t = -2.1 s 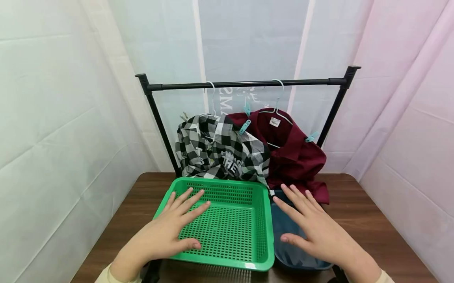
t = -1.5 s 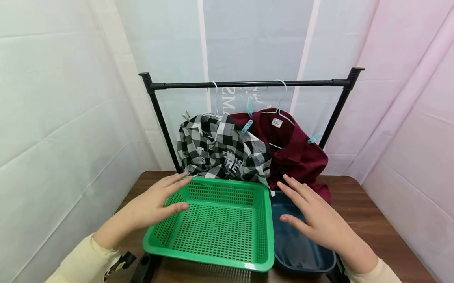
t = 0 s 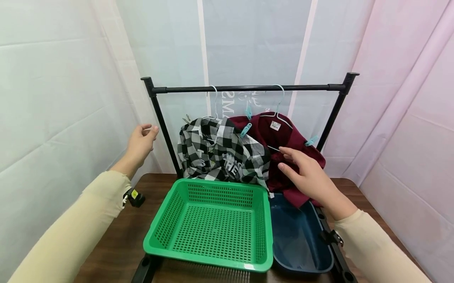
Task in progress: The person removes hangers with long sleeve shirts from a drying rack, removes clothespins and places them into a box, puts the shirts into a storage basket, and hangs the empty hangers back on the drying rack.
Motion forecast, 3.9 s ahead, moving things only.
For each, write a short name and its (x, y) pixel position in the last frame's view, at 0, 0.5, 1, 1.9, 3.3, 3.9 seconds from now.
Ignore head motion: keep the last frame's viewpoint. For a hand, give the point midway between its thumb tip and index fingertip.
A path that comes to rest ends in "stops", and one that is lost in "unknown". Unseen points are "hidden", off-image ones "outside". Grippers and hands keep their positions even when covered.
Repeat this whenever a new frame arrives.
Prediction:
left hand: (154, 124) (155, 120) (165, 124) (166, 127) (169, 130) (169, 132)
right hand: (284, 158) (279, 155) (273, 153) (258, 140) (255, 140) (257, 135)

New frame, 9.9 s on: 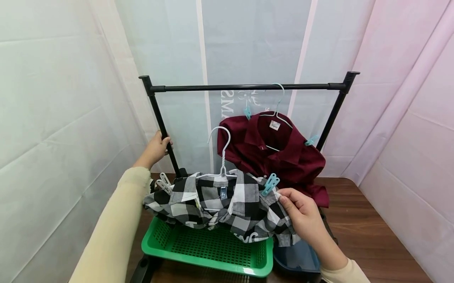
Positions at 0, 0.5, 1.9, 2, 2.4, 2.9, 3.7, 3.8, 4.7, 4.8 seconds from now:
white clothes hanger: (223, 167) (224, 167) (225, 165) (226, 165) (225, 165) (225, 163) (234, 168) stops
teal clothespin: (270, 184) (270, 184) (272, 183) (272, 183) (272, 182) (272, 182) (278, 191) (278, 191) (287, 191) (293, 189)
grey clothespin: (165, 183) (166, 183) (168, 179) (168, 179) (168, 180) (168, 178) (174, 178) stops
left hand: (170, 138) (171, 138) (159, 175) (159, 179) (164, 192) (165, 190) stops
right hand: (282, 199) (282, 200) (283, 198) (283, 198) (283, 197) (284, 197) (289, 190) (289, 190) (301, 190) (306, 188)

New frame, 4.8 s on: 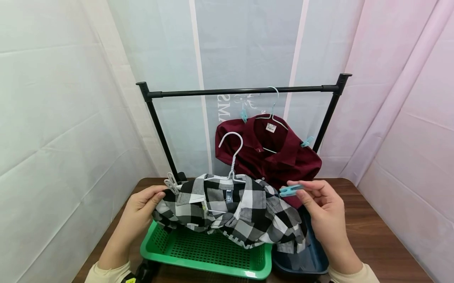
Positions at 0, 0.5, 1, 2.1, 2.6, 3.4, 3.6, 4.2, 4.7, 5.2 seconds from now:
black and white checkered shirt: (228, 211) (217, 189) (217, 190) (205, 200) (206, 203) (207, 206) stops
white clothes hanger: (232, 171) (203, 142) (202, 142) (215, 150) (216, 135) (218, 151) (219, 151) (221, 152) (221, 152) (220, 139)
teal clothespin: (291, 190) (306, 189) (298, 254) stops
grey clothespin: (172, 184) (150, 170) (150, 169) (161, 173) (162, 173) (160, 169) (158, 169) (158, 167) hidden hidden
left hand: (167, 193) (147, 182) (146, 181) (159, 185) (159, 184) (161, 185) stops
right hand: (303, 189) (312, 186) (311, 193) (212, 179) (172, 162) (158, 171) (156, 175) (156, 172) (153, 166) (179, 170)

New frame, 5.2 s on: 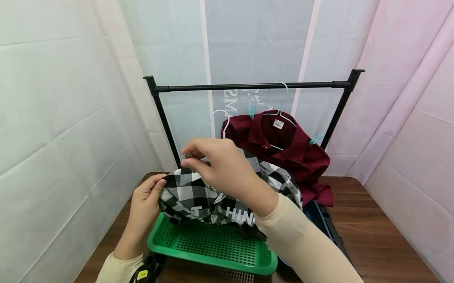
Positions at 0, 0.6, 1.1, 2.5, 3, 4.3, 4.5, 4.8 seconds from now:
black and white checkered shirt: (213, 200) (223, 191) (228, 191) (228, 191) (231, 197) (240, 204) (242, 203) (245, 202)
white clothes hanger: (224, 133) (223, 146) (222, 146) (223, 147) (230, 155) (242, 165) (244, 164) (250, 162)
grey clothespin: hidden (257, 166) (299, 184) (312, 268) stops
left hand: (169, 179) (167, 180) (166, 179) (165, 178) (168, 183) (177, 188) (179, 189) (177, 194)
right hand: (184, 162) (259, 170) (304, 187) (334, 196) (326, 195) (309, 205) (312, 202) (320, 196)

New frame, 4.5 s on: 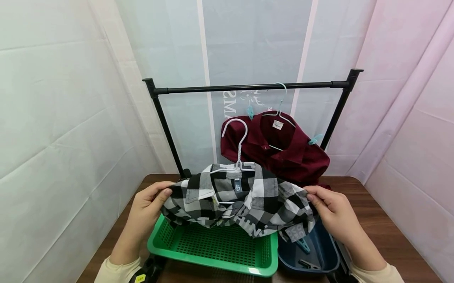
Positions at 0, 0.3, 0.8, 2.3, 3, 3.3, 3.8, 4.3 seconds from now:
black and white checkered shirt: (238, 201) (241, 200) (243, 199) (239, 208) (239, 210) (239, 211) (232, 212) (223, 212)
white clothes hanger: (239, 161) (245, 159) (248, 158) (216, 180) (200, 195) (201, 195) (200, 193) (198, 190)
left hand: (174, 190) (172, 195) (170, 204) (184, 206) (200, 206) (197, 204) (196, 204) (194, 201)
right hand: (309, 197) (317, 191) (321, 189) (302, 200) (290, 209) (288, 211) (256, 204) (231, 201)

